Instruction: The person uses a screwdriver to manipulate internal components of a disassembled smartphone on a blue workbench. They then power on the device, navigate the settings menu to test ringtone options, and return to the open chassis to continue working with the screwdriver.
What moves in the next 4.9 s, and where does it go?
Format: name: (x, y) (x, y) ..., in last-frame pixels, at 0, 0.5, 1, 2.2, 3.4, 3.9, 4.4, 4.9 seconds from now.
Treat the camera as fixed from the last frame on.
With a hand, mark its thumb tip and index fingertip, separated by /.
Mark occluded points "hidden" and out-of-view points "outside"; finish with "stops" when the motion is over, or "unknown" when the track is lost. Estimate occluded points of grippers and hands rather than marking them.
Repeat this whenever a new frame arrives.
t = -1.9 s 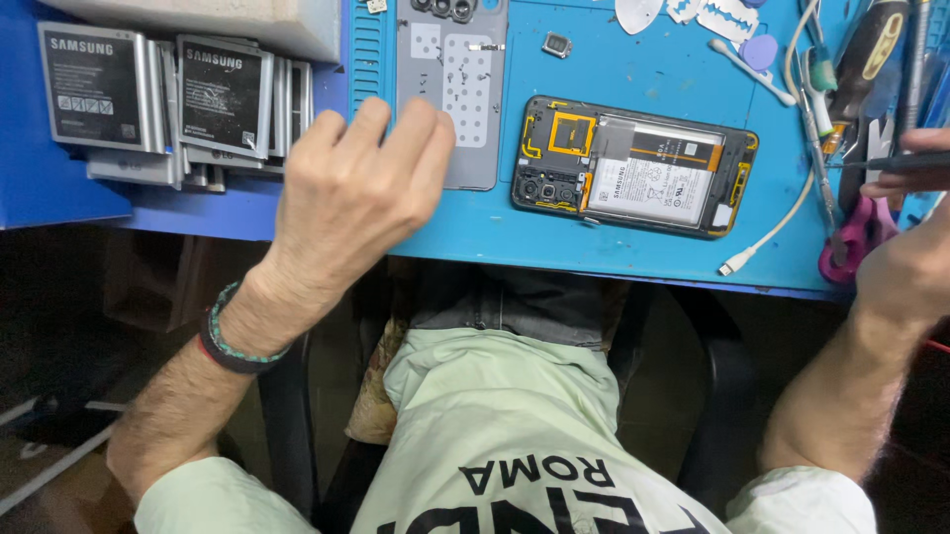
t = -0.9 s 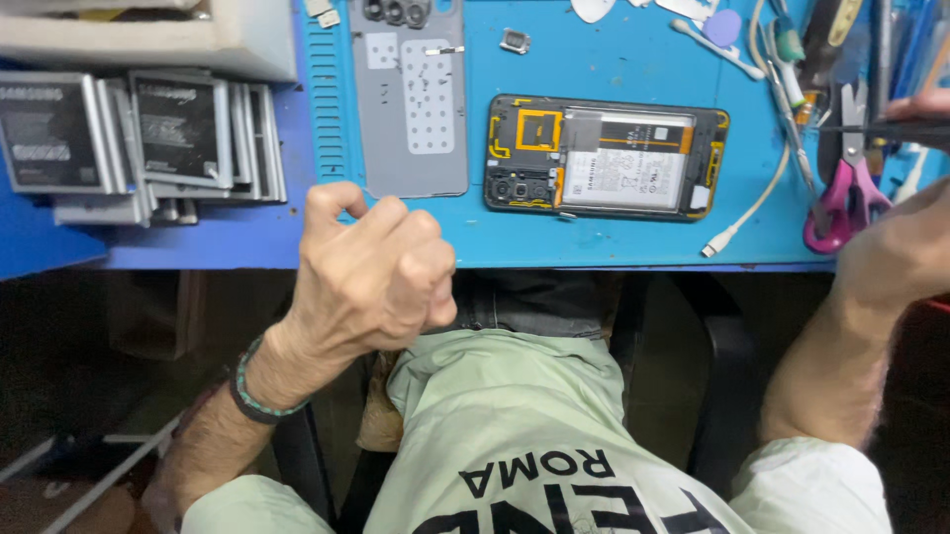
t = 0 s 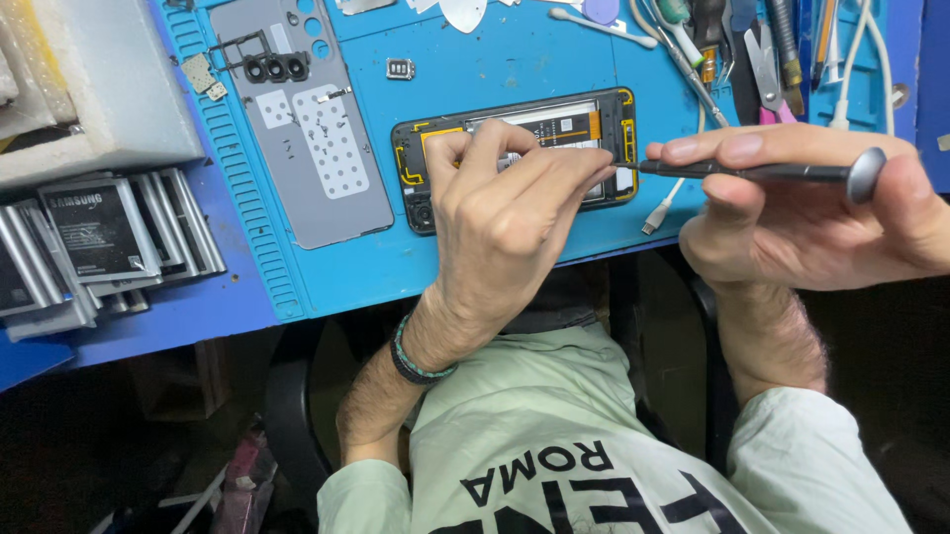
black precision screwdriver with silver cap: (757, 172) (744, 182) (699, 158) (697, 154) (670, 140) (673, 132) (828, 139) (828, 126)
left hand: (608, 160)/(604, 168) (619, 163)/(617, 177) (644, 189)/(598, 187) (264, 161)/(255, 182) (249, 201)/(261, 224) (444, 170)/(458, 162) (629, 156)/(635, 122) (660, 134)/(673, 106)
right hand: (742, 165)/(905, 176) (699, 191)/(724, 162) (663, 167)/(779, 182) (716, 150)/(779, 128) (672, 146)/(753, 115) (654, 147)/(734, 109) (831, 145)/outside (811, 126)/outside

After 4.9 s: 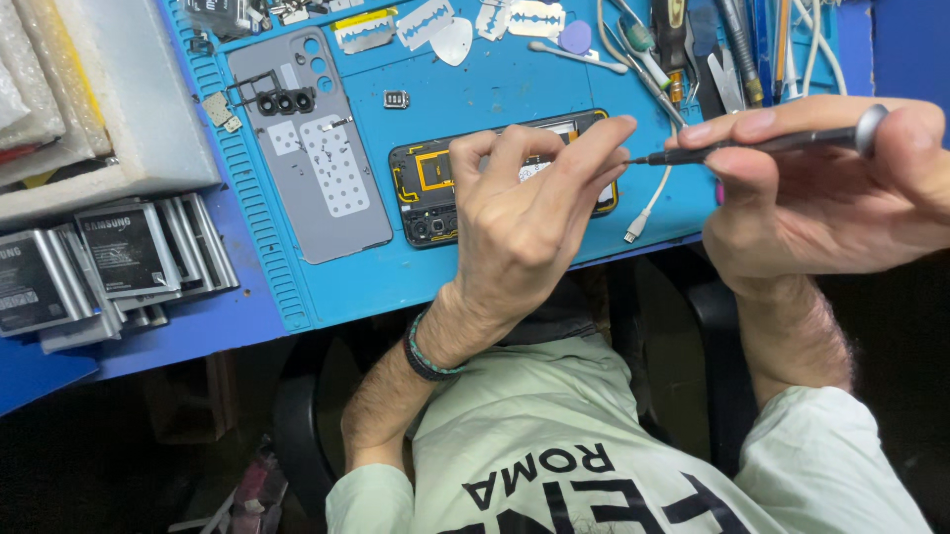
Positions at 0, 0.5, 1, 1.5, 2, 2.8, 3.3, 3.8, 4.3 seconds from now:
black precision screwdriver with silver cap: (757, 145) (677, 126) (658, 110) (658, 109) (671, 117) (659, 121) (661, 125) (660, 136) (658, 124)
left hand: (621, 156)/(629, 131) (593, 160)/(616, 103) (557, 192)/(602, 102) (571, 184)/(602, 101) (575, 132)/(625, 76) (563, 146)/(616, 59) (522, 225)/(463, 164) (519, 226)/(465, 174) (519, 225)/(466, 175)
right hand: (748, 145)/(912, 144) (655, 135)/(765, 125) (683, 116)/(734, 93) (668, 112)/(729, 82) (645, 127)/(753, 114) (668, 122)/(738, 112) (684, 123)/(750, 112) (640, 139)/(750, 125) (655, 116)/(738, 95)

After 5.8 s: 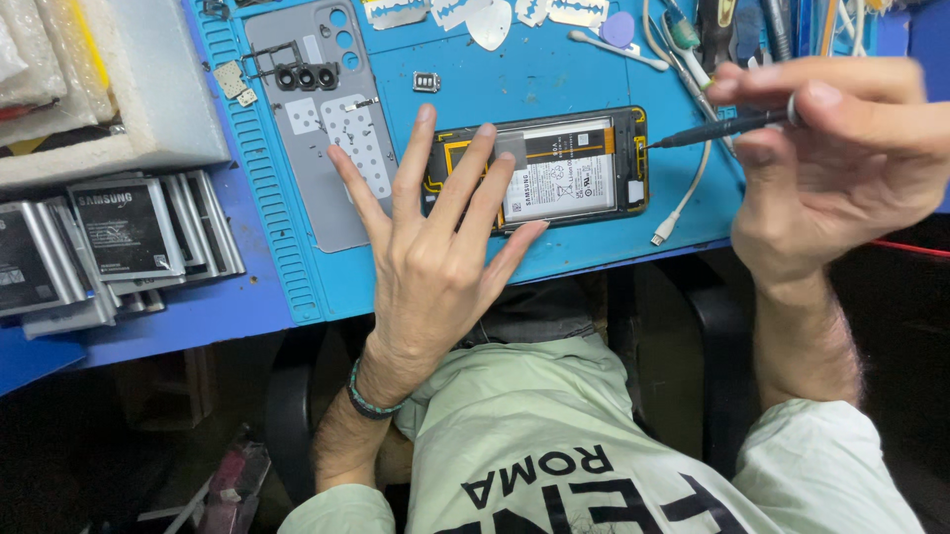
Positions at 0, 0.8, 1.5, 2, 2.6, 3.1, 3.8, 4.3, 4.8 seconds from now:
black precision screwdriver with silver cap: (727, 128) (745, 132) (773, 111) (785, 146) (767, 172) (769, 191) (757, 189) stops
left hand: (550, 219)/(509, 170) (623, 137)/(637, 161) (634, 132)/(643, 153) (612, 115)/(620, 146) (621, 187)/(631, 210) (618, 188)/(633, 212) (610, 183)/(621, 209) (614, 198)/(620, 211) (615, 224)/(626, 219)
right hand: (759, 143)/(833, 111) (739, 119)/(782, 102) (804, 98)/(891, 32) (822, 135)/(927, 79) (805, 167)/(876, 135) (814, 189)/(900, 158) (800, 181)/(867, 167) (795, 180)/(866, 166) (790, 181)/(856, 167)

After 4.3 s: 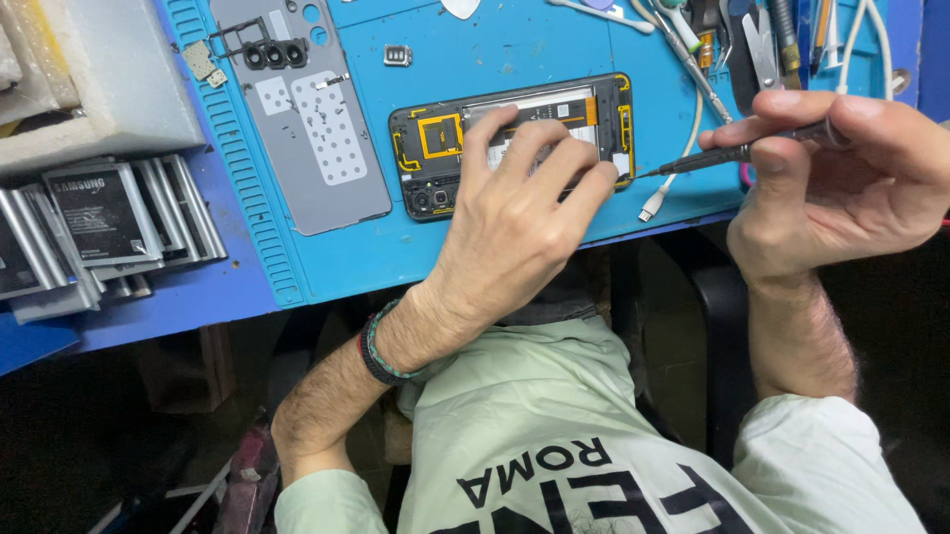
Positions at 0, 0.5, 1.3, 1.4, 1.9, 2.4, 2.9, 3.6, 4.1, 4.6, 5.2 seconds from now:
black precision screwdriver with silver cap: (742, 151) (735, 151) (726, 152) (725, 152) (736, 154) (729, 153) (726, 155) (714, 178) (686, 170) (684, 178) (685, 185)
left hand: (591, 167)/(599, 182) (594, 195)/(606, 190) (632, 210)/(641, 189) (631, 225)/(638, 190) (626, 216)/(636, 191) (623, 216)/(635, 191) (623, 217)/(633, 193) (625, 221)/(634, 191) (627, 218)/(634, 191) (623, 218)/(631, 192) (618, 213)/(630, 196)
right hand: (785, 142)/(861, 122) (780, 143)/(850, 124) (764, 148)/(838, 128) (764, 148)/(838, 124) (785, 148)/(865, 123) (783, 153)/(864, 128) (782, 151)/(854, 123) (744, 186)/(817, 184) (700, 174)/(787, 162) (670, 175)/(759, 168) (695, 178)/(762, 182)

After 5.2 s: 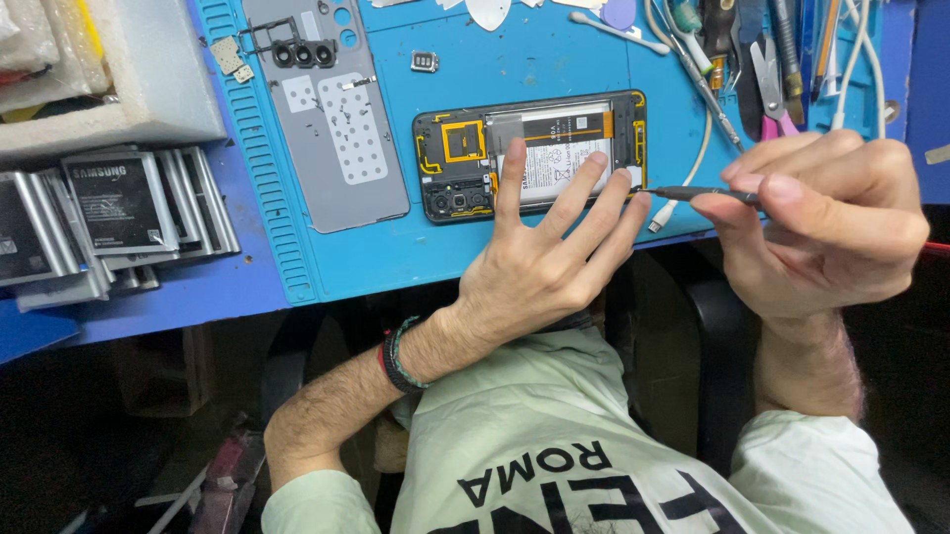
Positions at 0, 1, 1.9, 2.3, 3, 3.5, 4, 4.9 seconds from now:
black smartphone with open back: (530, 157) (530, 156) (532, 154) (531, 157) (530, 154) (540, 151) (486, 125) (420, 7)
black precision screwdriver with silver cap: (710, 194) (715, 181) (723, 168) (780, 52) (742, 56) stops
left hand: (629, 222)/(641, 207) (633, 221)/(644, 205) (638, 231)/(643, 207) (636, 233)/(635, 203) (479, 232)/(480, 213) (357, 225)/(322, 190) (294, 187)/outside (479, 34)/outside
right hand: (706, 192)/(772, 197) (718, 183)/(801, 161) (704, 178)/(815, 142) (775, 45)/(794, 46) (553, 219)/(562, 128) (541, 202)/(555, 100) (625, 215)/(545, 82) (522, 61)/(520, 119)

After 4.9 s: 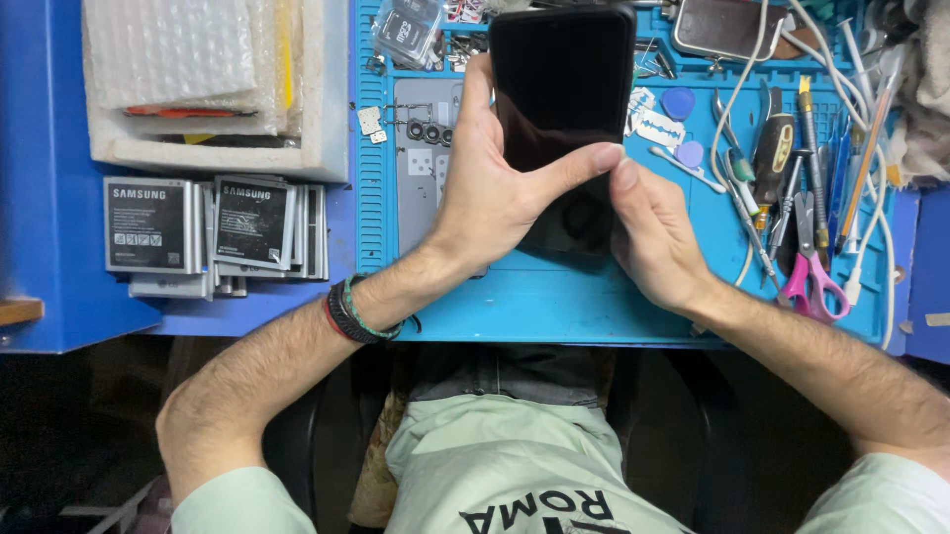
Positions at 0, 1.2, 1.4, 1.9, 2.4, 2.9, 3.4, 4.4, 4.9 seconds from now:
black smartphone with open back: (561, 126) (581, 136) (569, 136) (555, 145) (558, 145) (557, 146) (557, 145) (558, 138) (557, 137)
left hand: (616, 160)/(541, 71) (625, 182)/(585, 78) (623, 180)/(583, 109) (622, 166)/(617, 136) (617, 158)/(611, 130) (623, 165)/(615, 128) (621, 165)/(615, 133) (624, 151)/(613, 127) (623, 143)/(601, 131)
right hand: (626, 179)/(607, 219) (577, 212)/(611, 199) (570, 224)/(593, 191) (626, 198)/(623, 164) (634, 168)/(652, 159) (637, 166)/(654, 157) (642, 165)/(650, 162) (640, 162)/(646, 157) (643, 158)/(645, 149)

